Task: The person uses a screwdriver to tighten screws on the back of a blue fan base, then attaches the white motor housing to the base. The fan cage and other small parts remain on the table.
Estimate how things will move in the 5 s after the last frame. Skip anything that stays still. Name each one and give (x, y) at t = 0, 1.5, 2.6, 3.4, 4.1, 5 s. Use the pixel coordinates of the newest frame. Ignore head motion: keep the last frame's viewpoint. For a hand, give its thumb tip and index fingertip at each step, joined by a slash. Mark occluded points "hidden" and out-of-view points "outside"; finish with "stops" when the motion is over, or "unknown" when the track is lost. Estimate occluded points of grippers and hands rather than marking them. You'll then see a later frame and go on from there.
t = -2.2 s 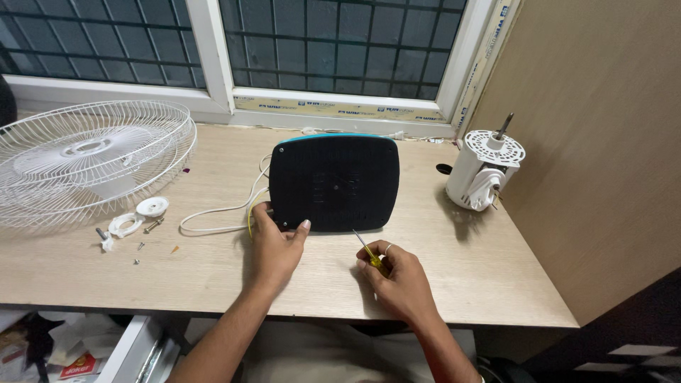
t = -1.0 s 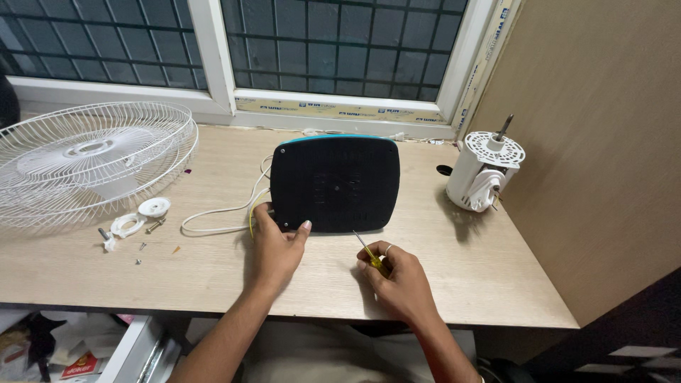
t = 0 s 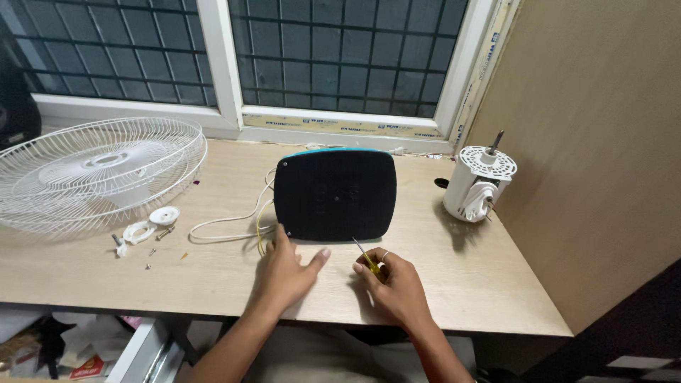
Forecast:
yellow-handled screwdriver: (371, 264) (353, 265) (367, 255) (402, 240) (401, 226) (407, 227)
small metal screw: (152, 252) hidden (347, 260) hidden hidden hidden
left hand: (324, 253)/(280, 227) (297, 271)/(292, 270) (340, 238)/(337, 245) (342, 222)/(339, 221) (337, 152)/(318, 157) (338, 161)/(317, 160)
right hand: (359, 270)/(363, 266) (333, 268)/(330, 267) (356, 264)/(355, 258) (385, 247)/(381, 242) (386, 234)/(392, 228) (387, 227)/(396, 216)

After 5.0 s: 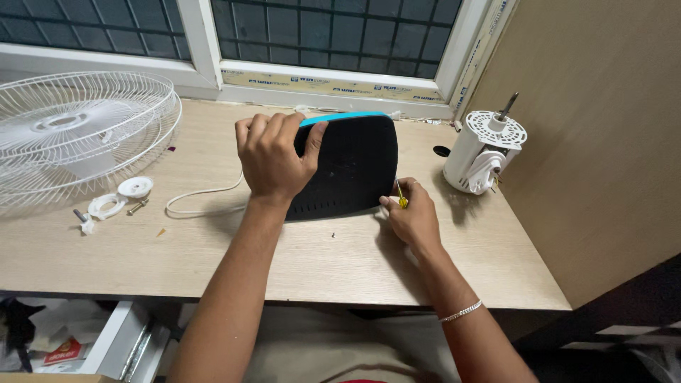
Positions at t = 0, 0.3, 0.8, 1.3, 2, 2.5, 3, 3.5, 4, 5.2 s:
black and blue fan base: (335, 167) (334, 164) (326, 162) (313, 163) (333, 156) (350, 148) (352, 148) (350, 149) (346, 149) (331, 135)
yellow-handled screwdriver: (401, 197) (401, 188) (394, 192) (388, 194) (404, 186) (419, 184) (420, 185) (418, 184) (413, 186) (399, 180)
left hand: (327, 122)/(303, 121) (325, 121)/(300, 120) (317, 123)/(296, 112) (384, 213)/(372, 216) (390, 197)/(372, 210) (375, 225)/(374, 215) (335, 227)/(336, 223) (280, 211)/(278, 216) (190, 213)/(188, 206) (345, 159)/(358, 179)
right hand: (380, 197)/(390, 185) (379, 193)/(386, 172) (375, 192)/(380, 178) (368, 203)/(371, 189) (387, 186)/(387, 182) (403, 182)/(404, 177) (404, 181)/(404, 174) (401, 184)/(400, 177) (397, 186)/(401, 178) (371, 183)/(380, 173)

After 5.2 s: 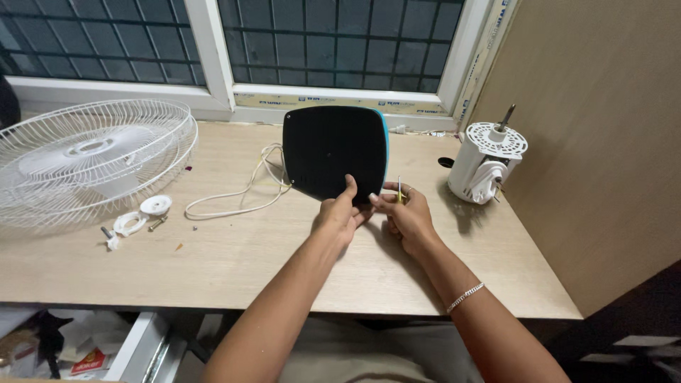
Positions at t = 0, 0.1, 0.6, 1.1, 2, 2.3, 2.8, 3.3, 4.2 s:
black and blue fan base: (334, 154) (331, 153) (340, 134) (336, 135) (346, 137) stops
yellow-handled screwdriver: (400, 195) (395, 194) (395, 194) (377, 193) (389, 204) (388, 205) (388, 204) (380, 202) (378, 207)
left hand: (348, 176)/(362, 195) (346, 174)/(359, 193) (355, 173)/(339, 170) (344, 170)/(344, 174) stops
right hand: (373, 199)/(382, 189) (371, 197)/(379, 185) (378, 196)/(380, 189) (373, 197)/(377, 193) (380, 201)/(379, 196) (377, 202)/(377, 197) (372, 200)/(378, 196) (369, 205)/(369, 194) (370, 212)/(369, 196)

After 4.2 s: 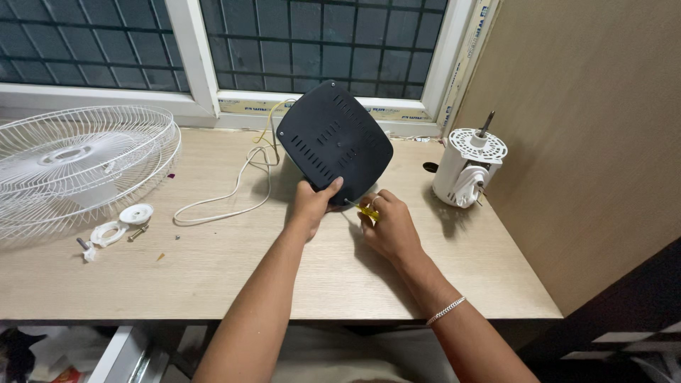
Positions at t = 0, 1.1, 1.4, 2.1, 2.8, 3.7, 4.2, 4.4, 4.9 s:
black and blue fan base: (335, 144) (327, 150) (331, 150) (314, 163) (324, 184) stops
yellow-handled screwdriver: (367, 212) (366, 212) (368, 214) (352, 242) (360, 272) stops
left hand: (340, 179)/(338, 181) (340, 183)/(331, 189) (341, 184)/(331, 190) (326, 207)/(317, 212) (331, 232)/(320, 226) stops
right hand: (360, 217)/(358, 201) (358, 215)/(360, 207) (355, 223)/(362, 211) (350, 246)/(345, 233) (355, 277)/(353, 263) (349, 280)/(351, 263) (353, 279)/(349, 260) (352, 275)/(353, 264) (352, 276)/(352, 267)

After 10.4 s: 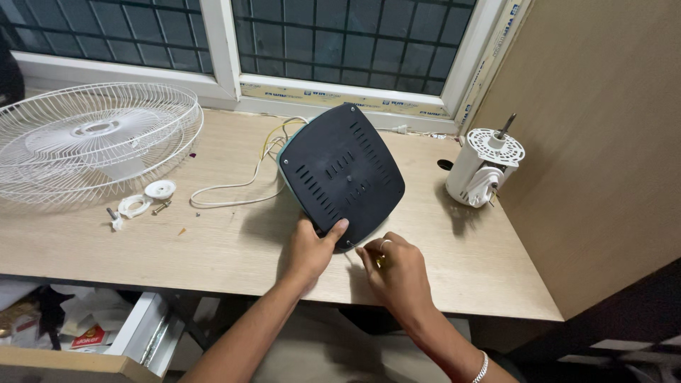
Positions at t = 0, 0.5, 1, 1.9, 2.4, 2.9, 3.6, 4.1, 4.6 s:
black and blue fan base: (343, 177) (341, 176) (342, 176) (346, 176) (349, 174) (314, 167) stops
yellow-handled screwdriver: (378, 259) (376, 255) (379, 255) (410, 225) (409, 225) (395, 230) (389, 231) (379, 236) (391, 239)
left hand: (346, 221)/(330, 215) (346, 221)/(333, 215) (346, 220)/(330, 216) (345, 216)/(335, 209) (342, 219)/(323, 201) (281, 204)/(273, 180) (206, 210)/(196, 209) (238, 192)/(240, 191) (364, 235)/(366, 234)
right hand: (360, 251)/(364, 248) (360, 256)/(366, 247) (362, 252)/(364, 248) (395, 218)/(401, 222) (392, 223)/(409, 204) (380, 231)/(388, 224) (380, 236)/(383, 235) (371, 243)/(372, 239) (368, 246)/(365, 236)

